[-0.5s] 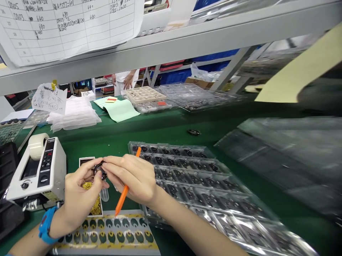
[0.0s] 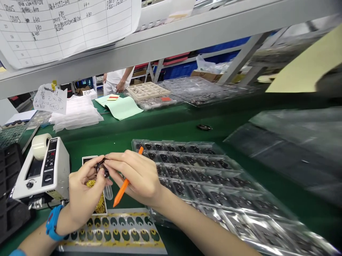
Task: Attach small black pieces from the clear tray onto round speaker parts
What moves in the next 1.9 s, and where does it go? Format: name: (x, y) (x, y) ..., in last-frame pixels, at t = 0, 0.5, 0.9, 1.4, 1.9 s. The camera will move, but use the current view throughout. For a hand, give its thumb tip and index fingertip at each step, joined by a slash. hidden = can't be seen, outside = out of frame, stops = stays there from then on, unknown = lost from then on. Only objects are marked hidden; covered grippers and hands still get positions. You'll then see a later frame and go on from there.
round black speaker part: (102, 167) (99, 164) (98, 166) (91, 167) (95, 171)
orange pointed stick tool: (128, 178) (123, 172) (123, 177) (133, 176) (126, 183)
left hand: (104, 170)/(107, 158) (104, 164)/(101, 158) (101, 164)/(98, 162) (98, 164)/(95, 164) (101, 170)/(101, 169)
right hand: (108, 165)/(105, 166) (107, 158)/(106, 162) (106, 161)/(106, 166) (107, 165)/(103, 164) (108, 168)/(109, 177)

